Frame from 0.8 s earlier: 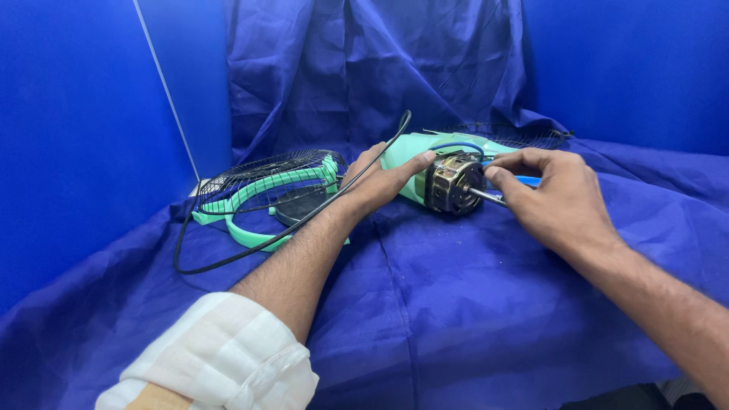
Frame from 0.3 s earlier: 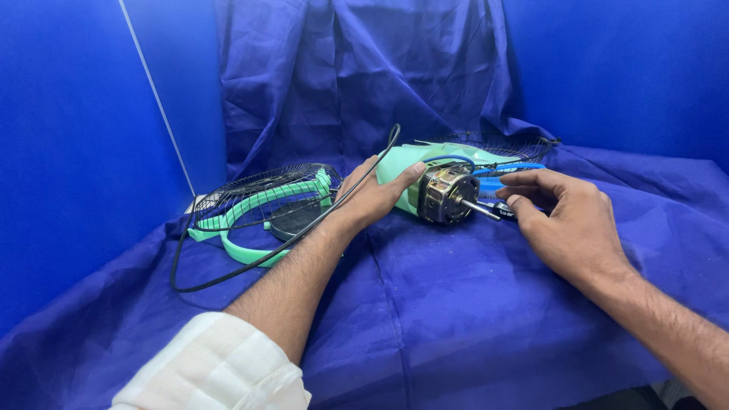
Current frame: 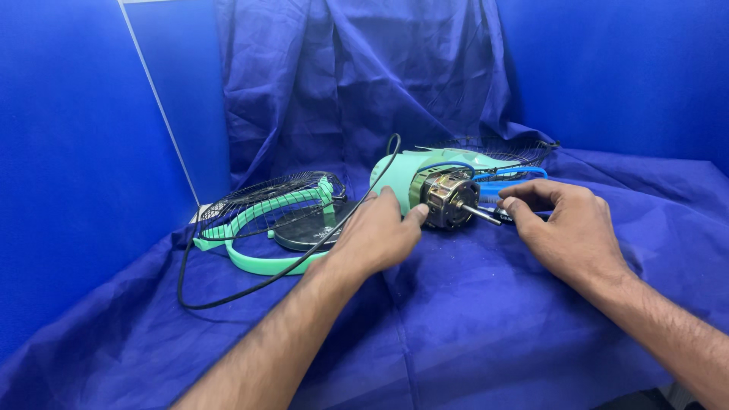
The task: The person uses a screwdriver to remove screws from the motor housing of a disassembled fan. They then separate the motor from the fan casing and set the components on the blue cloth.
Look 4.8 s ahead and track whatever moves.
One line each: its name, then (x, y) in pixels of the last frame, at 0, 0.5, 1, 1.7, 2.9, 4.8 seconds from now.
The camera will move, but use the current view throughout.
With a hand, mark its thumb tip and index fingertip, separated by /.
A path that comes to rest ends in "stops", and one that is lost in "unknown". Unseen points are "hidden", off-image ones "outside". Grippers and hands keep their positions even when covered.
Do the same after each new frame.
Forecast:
left hand: (423, 206)/(389, 196) (420, 221)/(389, 247) (395, 268)/(407, 235) (408, 275)/(400, 257) (415, 285)/(402, 271) (421, 285)/(406, 270)
right hand: (514, 203)/(507, 192) (521, 191)/(511, 173) (525, 193)/(520, 158) (520, 218)/(508, 208) (545, 233)/(534, 225) unknown

